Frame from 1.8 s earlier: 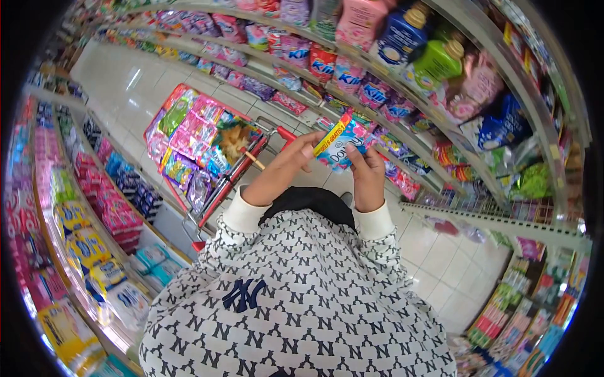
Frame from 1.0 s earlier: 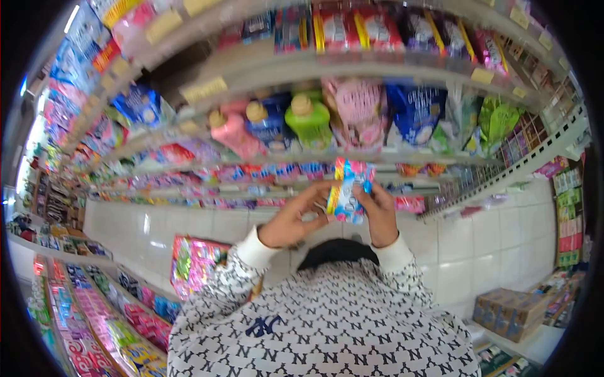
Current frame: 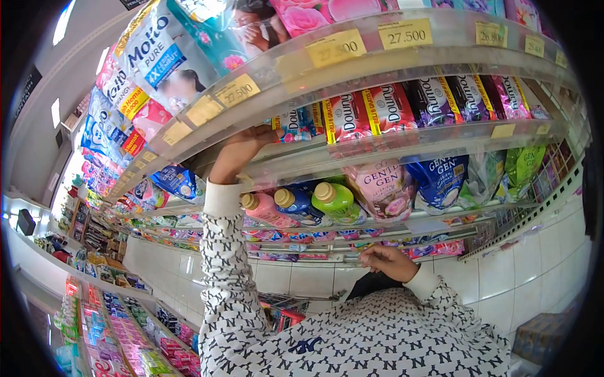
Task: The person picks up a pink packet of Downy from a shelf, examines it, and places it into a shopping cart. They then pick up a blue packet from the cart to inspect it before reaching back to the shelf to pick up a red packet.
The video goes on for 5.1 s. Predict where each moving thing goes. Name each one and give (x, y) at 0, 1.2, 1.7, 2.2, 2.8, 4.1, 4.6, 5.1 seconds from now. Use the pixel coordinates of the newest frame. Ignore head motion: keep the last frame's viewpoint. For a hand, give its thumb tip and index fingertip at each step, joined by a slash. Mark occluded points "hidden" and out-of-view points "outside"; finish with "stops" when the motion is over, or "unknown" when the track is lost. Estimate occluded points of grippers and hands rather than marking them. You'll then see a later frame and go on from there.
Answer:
blue Downy sachet pack: (295, 124) (309, 125) (304, 126) (302, 125) (245, 162) hidden hidden hidden
blue Downy sachet pack: hidden hidden hidden hidden hidden (277, 299) (270, 301) (258, 302)
green and brown feather duster: (277, 313) (277, 313) (277, 313) (277, 313) (277, 313) (308, 240) (293, 252) (268, 260)
left hand: (277, 135)/(275, 116) (304, 141)/(311, 113) (310, 128)/(317, 109) (307, 132)/(313, 111) (231, 294)/(226, 287) (279, 300)/(273, 298) (268, 302)/(268, 302) (244, 316)/(249, 294)
right hand: (366, 259)/(360, 259) (376, 259)/(370, 260) (382, 262)/(377, 262) (382, 267)/(375, 268) (340, 291)/(345, 301) (333, 264)/(335, 269) (318, 267)/(321, 275) (296, 278)/(300, 286)

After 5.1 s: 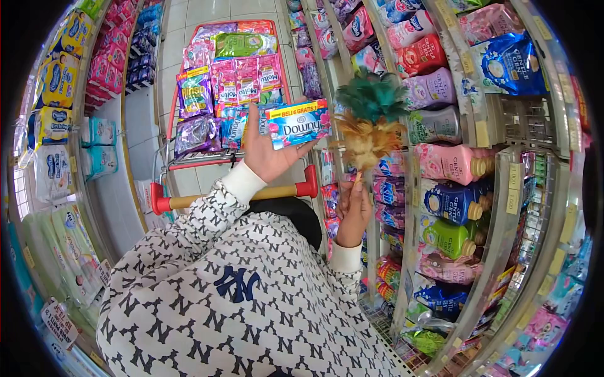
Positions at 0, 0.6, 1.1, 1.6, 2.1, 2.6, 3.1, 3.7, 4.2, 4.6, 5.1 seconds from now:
blue Downy sachet pack: (298, 124) (292, 128) (279, 134) (311, 160) (306, 139) (295, 162) (291, 157) (284, 135) (312, 145) (342, 167) (440, 191)
green and brown feather duster: (370, 124) (334, 120) (314, 134) (348, 118) (267, 159) (337, 160) (356, 138) (322, 135) (293, 133) (270, 133) (270, 133)
left hand: (255, 103)/(305, 101) (248, 106)/(300, 106) (258, 111)/(302, 114) (293, 126)/(322, 142) (289, 122)/(326, 127) (296, 141)/(320, 137) (283, 139)/(310, 134) (280, 133)/(281, 101) (319, 150)/(326, 113) (348, 195)/(372, 155) (462, 222)/(487, 204)
right hand: (357, 185)/(341, 186) (345, 181)/(342, 184) (341, 189)/(337, 192) (335, 176)/(340, 167) (308, 203)/(310, 194) (357, 203)/(358, 199) (360, 183)/(358, 182) (315, 183)/(308, 177) (336, 192)/(326, 189) (352, 198)/(357, 184) (433, 254)/(424, 225)

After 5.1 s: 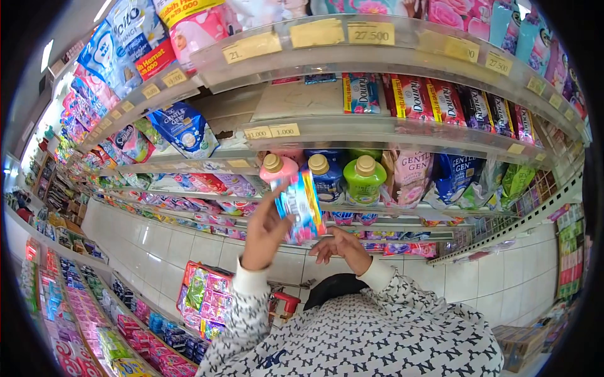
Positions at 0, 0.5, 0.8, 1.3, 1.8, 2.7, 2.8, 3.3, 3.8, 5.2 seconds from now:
blue Downy sachet pack: (299, 206) (339, 95) (345, 98) (348, 97) (350, 96) (364, 91) hidden hidden hidden hidden
green and brown feather duster: (253, 302) (253, 302) (253, 302) (253, 302) (253, 302) (253, 302) (253, 302) (248, 299) (301, 250) (268, 248)
left hand: (292, 221)/(284, 185) (343, 92)/(342, 73) (355, 93)/(349, 74) (354, 115)/(373, 89) (359, 111)/(375, 87) (261, 259)/(262, 253) (278, 288)/(278, 282) (238, 320)/(234, 315) (243, 317)/(239, 314) (227, 320)/(240, 302)
right hand: (338, 234)/(316, 235) (347, 259)/(338, 260) (351, 263)/(343, 264) (348, 260)/(341, 261) (357, 254)/(350, 256) (338, 256)/(337, 263) (327, 268)/(326, 269) (278, 310)/(273, 300) (326, 271)/(322, 270) (295, 282)/(294, 279)

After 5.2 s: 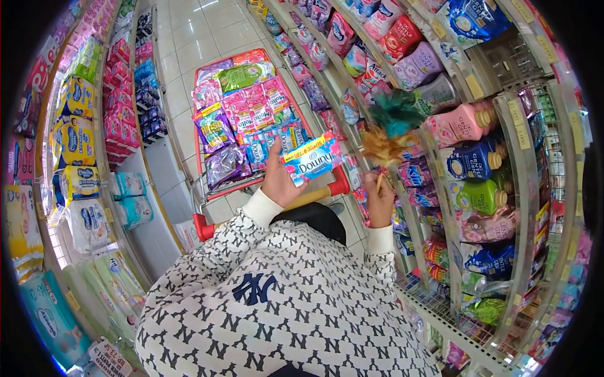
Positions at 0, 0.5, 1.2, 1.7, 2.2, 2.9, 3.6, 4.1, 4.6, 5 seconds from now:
blue Downy sachet pack: (312, 160) (304, 159) (293, 156) (312, 170) (280, 163) (234, 154) (358, 155) (442, 180) (558, 200) (550, 179)
green and brown feather duster: (390, 132) (291, 145) (303, 162) (339, 110) (278, 159) (303, 129) (284, 141) stops
left hand: (275, 138)/(307, 137) (313, 178)/(320, 164) (249, 143)/(289, 134) (274, 143)/(306, 146) (260, 152)/(289, 144) (200, 144)/(229, 127) (322, 126)/(339, 134) (418, 191)/(435, 162) (551, 192)/(558, 179) (549, 166)/(557, 159)
right hand: (366, 180)/(364, 175) (321, 185)/(324, 177) (342, 186)/(345, 186) (328, 171)/(330, 171) (325, 184)/(326, 178) (325, 171)/(328, 157) (365, 167)/(367, 157) (428, 198)/(428, 189) (433, 216)/(427, 209) (432, 219)/(426, 213)

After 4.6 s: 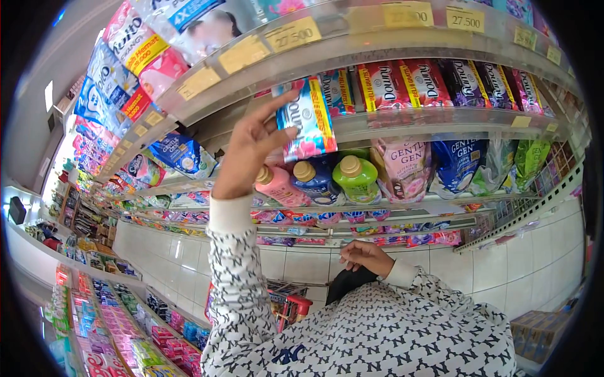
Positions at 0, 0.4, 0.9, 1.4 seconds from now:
blue Downy sachet pack: (305, 119) (315, 96) (327, 97) (331, 96)
left hand: (297, 135)/(297, 97) (302, 95)/(302, 66) (321, 118)/(323, 80) (330, 116)/(333, 80)
right hand: (347, 255)/(342, 255) (352, 254)/(348, 255) (361, 252)/(356, 253) (363, 251)/(359, 253)

